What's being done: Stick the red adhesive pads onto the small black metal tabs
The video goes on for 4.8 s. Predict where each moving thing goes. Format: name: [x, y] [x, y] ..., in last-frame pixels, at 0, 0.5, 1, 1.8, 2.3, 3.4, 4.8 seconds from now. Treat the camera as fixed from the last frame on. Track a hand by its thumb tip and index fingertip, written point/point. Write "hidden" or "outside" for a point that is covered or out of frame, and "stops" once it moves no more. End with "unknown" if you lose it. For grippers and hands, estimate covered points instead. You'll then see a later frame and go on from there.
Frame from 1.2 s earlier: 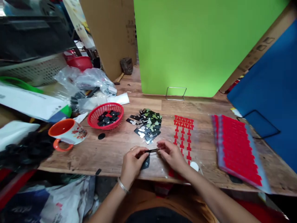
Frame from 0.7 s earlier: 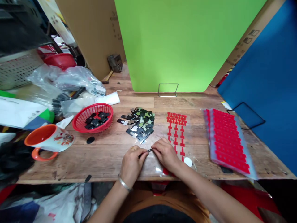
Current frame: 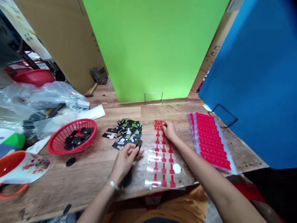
small black metal tab: [139, 144] [154, 122] [154, 122] [154, 121] [156, 148] [155, 152] [157, 153]
red T-shaped adhesive pad: hidden hidden hidden [166, 122] [161, 144] [159, 150] [158, 152]
left hand: [141, 148]/[138, 149] [156, 123]/[155, 125] unknown
right hand: [164, 127]/[162, 127] [162, 126]/[161, 126] [163, 126]/[161, 125] [167, 122]/[166, 122] [160, 146]/[162, 143] [159, 153]/[160, 150] [162, 150]/[160, 149]

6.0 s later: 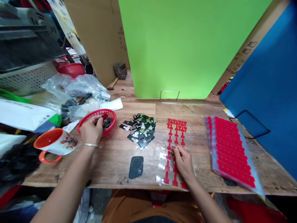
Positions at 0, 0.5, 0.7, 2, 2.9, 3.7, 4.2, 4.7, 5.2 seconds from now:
small black metal tab: hidden hidden hidden hidden [136, 121] [155, 147] [155, 160] [149, 156] [150, 157]
left hand: [104, 118]/[104, 117] [136, 127]/[135, 128] [136, 126]/[135, 126] [144, 125]/[142, 124] [137, 123]/[137, 122] [148, 149]/[147, 149] [152, 162]/[153, 159] [146, 159]/[147, 161] [146, 159]/[148, 161]
right hand: [175, 148]/[173, 155] [174, 148]/[173, 155] [174, 148]/[174, 156] [174, 148]/[173, 156] [173, 149]/[174, 157] [171, 150]/[167, 150] [160, 154]/[158, 153] [157, 160]/[150, 154] [156, 162]/[151, 155]

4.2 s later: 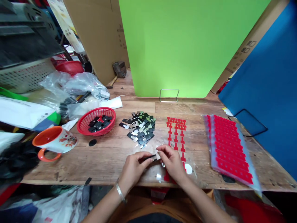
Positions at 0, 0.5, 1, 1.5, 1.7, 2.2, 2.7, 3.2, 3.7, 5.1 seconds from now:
small black metal tab: [155, 157] [149, 154] [150, 154] [152, 152] [153, 157] [151, 157] [152, 158] [158, 140] [162, 120] [166, 115]
left hand: [152, 159]/[153, 156] [146, 157]/[147, 158] [146, 157]/[147, 158] [151, 156]/[149, 154] [152, 158]/[153, 156] [148, 159]/[149, 158] [151, 157]/[152, 160] [160, 144]/[156, 143] [163, 120]/[163, 121] [167, 112]/[166, 113]
right hand: [160, 151]/[157, 150] [156, 158]/[150, 152] [156, 159]/[150, 153] [161, 156]/[158, 148] [158, 157]/[154, 154] [153, 156]/[154, 158] [156, 157]/[154, 159] [171, 122]/[169, 122] [169, 122]/[168, 122] [175, 121]/[173, 121]

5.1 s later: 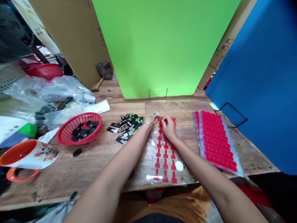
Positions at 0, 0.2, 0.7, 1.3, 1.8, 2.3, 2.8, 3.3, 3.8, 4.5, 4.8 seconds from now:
small black metal tab: [156, 115] [156, 115] [155, 143] [154, 150] [155, 150] [155, 150] [155, 150] [156, 151] stops
red T-shaped adhesive pad: [161, 120] [165, 120] [161, 145] [156, 152] stops
left hand: [156, 113]/[156, 113] [156, 111]/[156, 112] [156, 148]/[155, 144] [157, 156]/[155, 149] [156, 156]/[156, 150] [156, 156]/[157, 150] [157, 155]/[156, 150] [157, 154]/[156, 151] stops
right hand: [164, 121]/[163, 121] [167, 120]/[167, 120] [161, 147]/[164, 146] [158, 152]/[159, 151] [158, 153]/[159, 152] [158, 152]/[159, 152] [158, 153]/[159, 151] [161, 150]/[160, 151] [160, 149]/[160, 151] [160, 149]/[160, 149] [161, 149]/[167, 141]

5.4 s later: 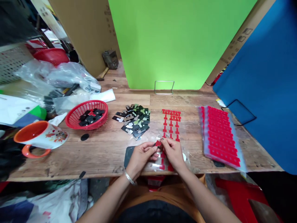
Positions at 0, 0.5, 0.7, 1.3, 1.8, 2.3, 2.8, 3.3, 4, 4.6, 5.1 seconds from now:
small black metal tab: hidden hidden hidden [123, 117] [152, 141] [150, 140] [150, 141] [164, 115] [168, 112] [167, 118] [166, 126]
red T-shaped adhesive pad: hidden hidden hidden hidden hidden hidden hidden hidden [173, 115] [179, 114] [174, 127]
right hand: [163, 139]/[161, 145] [165, 140]/[162, 141] [164, 140]/[161, 143] [164, 141]/[161, 142] [156, 140]/[157, 145] [157, 146]/[152, 138] [158, 137]/[154, 133] [175, 116]/[173, 116] [175, 116]/[173, 116] [181, 114]/[179, 114] [175, 129]/[179, 128]

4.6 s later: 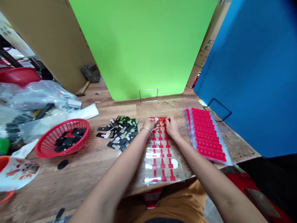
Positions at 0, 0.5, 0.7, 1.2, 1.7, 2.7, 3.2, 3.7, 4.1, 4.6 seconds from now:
small black metal tab: [155, 127] [154, 135] [152, 149] [151, 151] [151, 151] [151, 149] [153, 153] [153, 154] [152, 155] hidden
red T-shaped adhesive pad: [166, 120] [162, 135] [158, 146] [154, 151] [154, 152] [153, 150] [154, 153] [154, 153] [153, 153] hidden
right hand: [168, 120]/[166, 120] [163, 137]/[166, 136] [157, 149]/[161, 146] [155, 152]/[157, 150] [155, 152]/[157, 149] [155, 150]/[156, 151] [158, 148]/[158, 150] [157, 149]/[159, 150] [154, 150]/[154, 155] [167, 134]/[165, 133]

